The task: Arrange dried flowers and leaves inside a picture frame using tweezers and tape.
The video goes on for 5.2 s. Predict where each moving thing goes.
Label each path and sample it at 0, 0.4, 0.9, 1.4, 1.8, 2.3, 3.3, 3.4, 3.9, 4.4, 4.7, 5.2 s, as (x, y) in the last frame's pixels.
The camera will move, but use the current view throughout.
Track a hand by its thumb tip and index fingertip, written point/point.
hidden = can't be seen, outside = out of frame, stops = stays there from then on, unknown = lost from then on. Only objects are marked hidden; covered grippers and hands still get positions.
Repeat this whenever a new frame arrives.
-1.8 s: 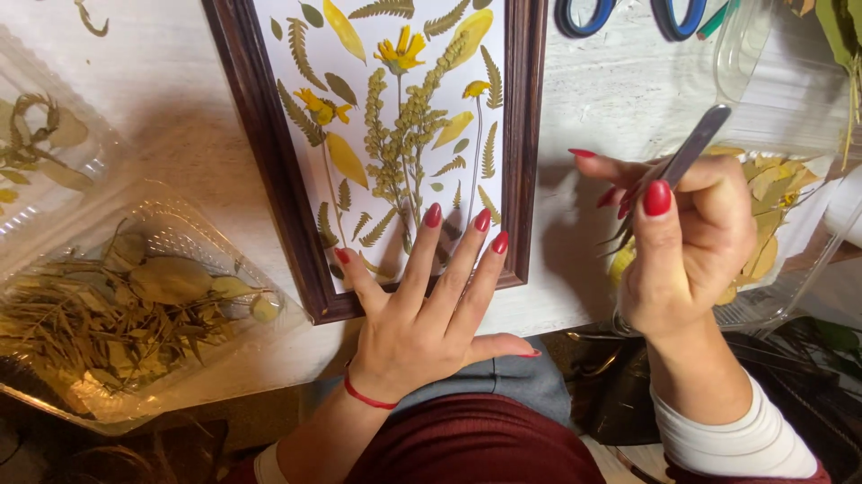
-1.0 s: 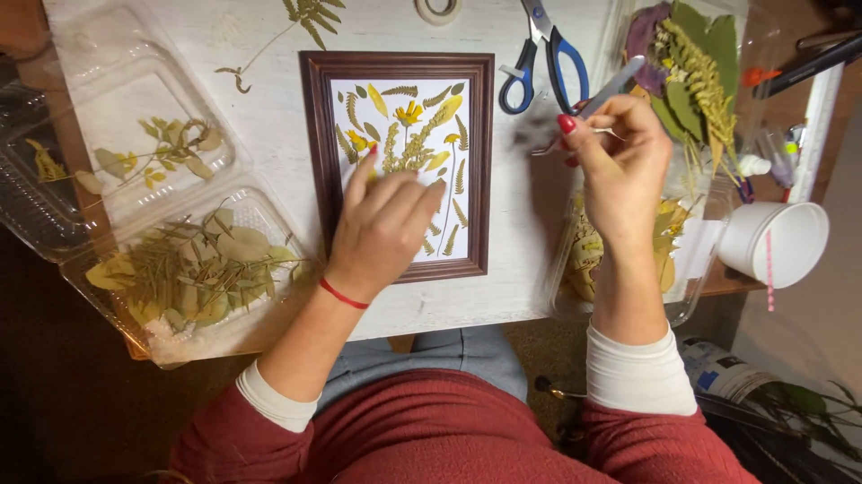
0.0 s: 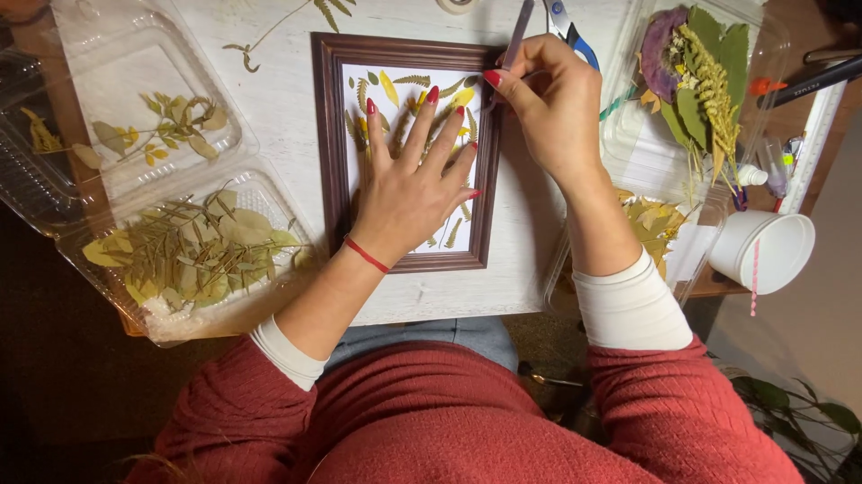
metal tweezers: (508, 59) (572, 80) (540, 177) (586, 196) (536, 205) (547, 285) stops
roll of white tape: (457, 3) (457, 3) (476, 91) (501, 206) (442, 342) (448, 433) (459, 427) (461, 426) (463, 429) (458, 416) stops
left hand: (477, 197)/(467, 152) (440, 125)/(432, 96) (469, 36)/(462, 6) (499, 234)/(500, 181) (427, 341)/(453, 308) (438, 429)/(461, 393) (463, 449)/(464, 426) (461, 452)/(461, 427) (462, 457)/(468, 445) (456, 440)/(463, 425) stops
right hand: (497, 76)/(510, 70) (563, 91)/(569, 89) (531, 191)/(551, 177) (568, 205)/(583, 186) (522, 220)/(552, 192) outside/(458, 406) (462, 417)/(489, 414) (464, 416)/(491, 411) (461, 415)/(487, 411) (457, 408)/(483, 404) stops

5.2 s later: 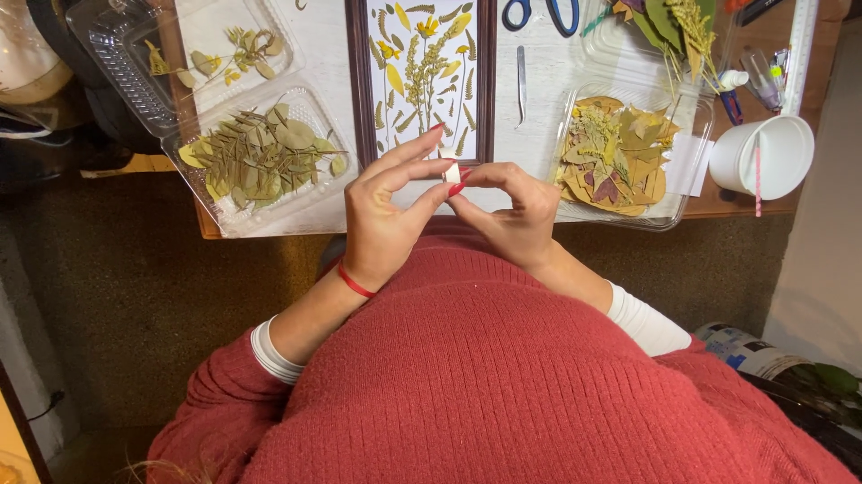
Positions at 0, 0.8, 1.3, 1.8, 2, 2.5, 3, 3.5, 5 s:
roll of white tape: (450, 169) (444, 171) (441, 172) (429, 172) (427, 176) (424, 178) (427, 173) (431, 173) (418, 176)
left hand: (451, 184)/(451, 160) (446, 185)/(443, 149) (447, 187)/(444, 149) (434, 188)/(433, 154) (431, 190)/(428, 156) (430, 196)/(426, 166) (433, 192)/(425, 145) (436, 190)/(433, 156) (427, 191)/(420, 162)
right hand: (452, 191)/(469, 174) (454, 189)/(467, 174) (452, 189)/(464, 170) (439, 192)/(451, 175) (438, 190)/(450, 175) (435, 194)/(445, 179) (439, 191)/(451, 178) (440, 190)/(453, 175) unknown

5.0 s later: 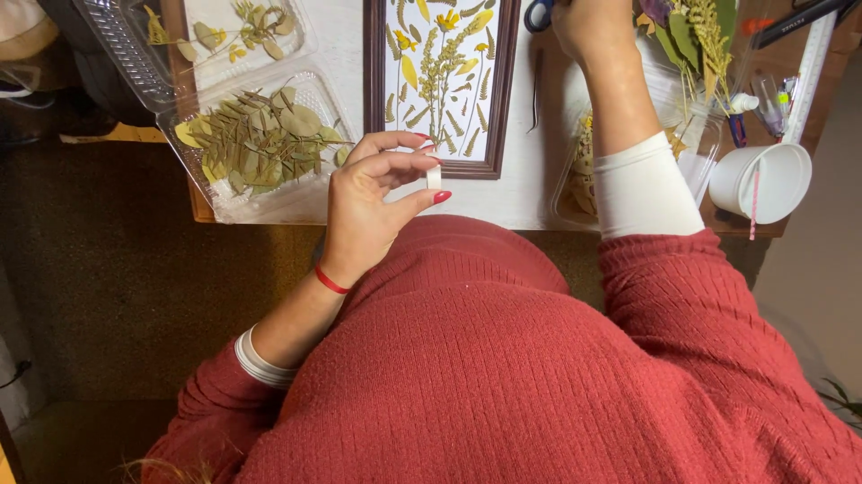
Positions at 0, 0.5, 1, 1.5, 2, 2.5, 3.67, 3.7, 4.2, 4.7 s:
roll of white tape: (432, 176) (427, 173) (434, 176) (469, 172) (476, 178) (472, 181) (469, 183) (469, 183) (466, 153) hidden
blue and black scissors: hidden hidden (631, 29) (598, 190) (578, 192) (570, 195) (563, 191) (563, 191) (587, 169) (584, 22)
left hand: (439, 192)/(436, 162) (435, 192)/(429, 161) (441, 193)/(438, 162) (467, 196)/(472, 162) (476, 202)/(479, 170) (475, 205)/(479, 176) (470, 207)/(477, 178) (470, 207)/(477, 177) (465, 175)/(468, 132) outside

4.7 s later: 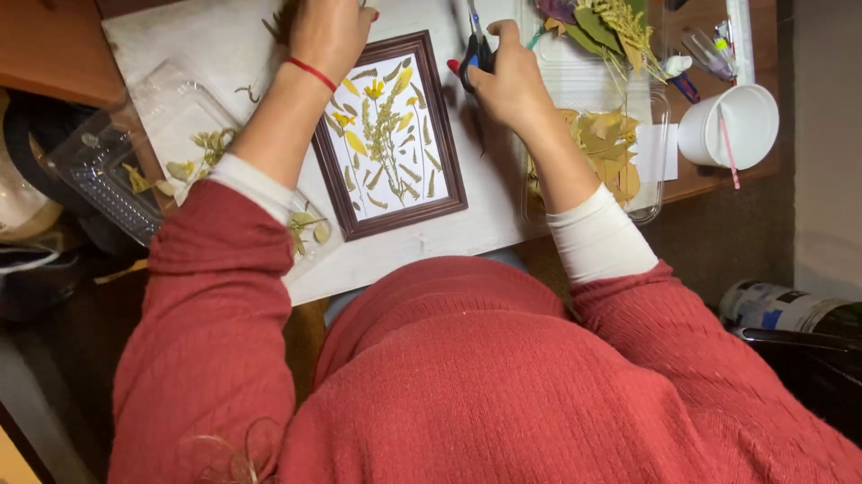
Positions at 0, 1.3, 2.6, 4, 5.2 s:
metal tweezers: (478, 124) (478, 124) (478, 124) (478, 124) (465, 111)
blue and black scissors: (477, 43) (487, 21) (481, 36) stops
left hand: (378, 18)/(362, 1) (378, 49)/(392, 44) (378, 139)/(395, 115) (378, 165)/(372, 139) (453, 206)/(427, 132)
right hand: (470, 66)/(497, 26) (469, 53)/(508, 10) (424, 113)/(455, 110) (485, 87)/(477, 81) (466, 125)/(476, 119)

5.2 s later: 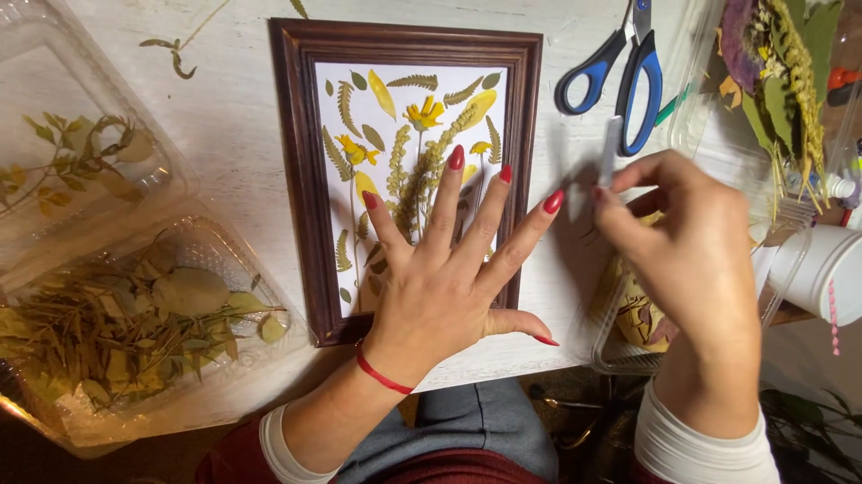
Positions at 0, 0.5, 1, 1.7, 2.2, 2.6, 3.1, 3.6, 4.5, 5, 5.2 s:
metal tweezers: (605, 172) (603, 58) (536, 42) (521, 51) (531, 47) (524, 54) (559, 52) (611, 96) (647, 212) (658, 254) (651, 262)
small dried fern leaf: (493, 141) (493, 141) (493, 141) (493, 141) (493, 141) (497, 149) (523, 153) (554, 180) stops
left hand: (553, 343)/(549, 210) (553, 340)/(545, 199) (551, 337)/(542, 200) (549, 334)/(535, 194) (549, 331)/(534, 193) (549, 331)/(533, 197) (558, 349)/(546, 214) (529, 384)/(499, 245) (412, 299)/(495, 263) (414, 312)/(494, 274) (419, 309)/(492, 276)
right hand: (604, 202)/(619, 192) (596, 92)/(602, 86) (527, 67)/(539, 62) (515, 82)/(517, 71) (521, 70)/(526, 58) (516, 77)/(517, 69) (548, 64)/(558, 65) (601, 125)/(609, 115) (608, 222)/(618, 221) (595, 256)/(627, 246) (582, 262)/(619, 250)

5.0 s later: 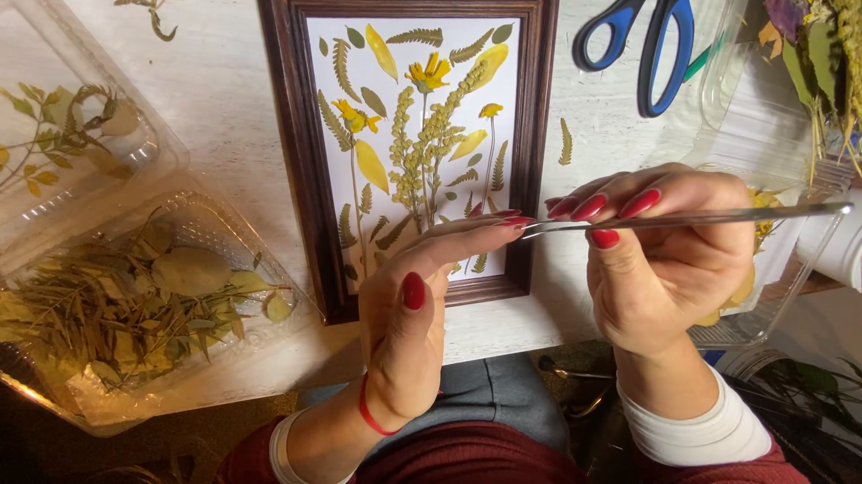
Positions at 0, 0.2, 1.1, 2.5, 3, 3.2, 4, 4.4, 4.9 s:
metal tweezers: (680, 219) (671, 229) (663, 91) (498, 27) (491, 30) (491, 30) (489, 33) (487, 38) (489, 51)
left hand: (406, 281)/(497, 241) (412, 279)/(495, 244) (496, 338)/(471, 206) (554, 290)/(554, 162) (554, 290)/(554, 160) (553, 288)/(553, 157) (555, 286)/(550, 155) stops
right hand: (611, 221)/(648, 209) (596, 228)/(639, 214) (663, 89)/(693, 75) (521, 62)/(509, 42) (514, 63)/(506, 47) (514, 65)/(504, 48) (512, 63)/(503, 47) (511, 67)/(499, 51) (513, 77)/(503, 54)

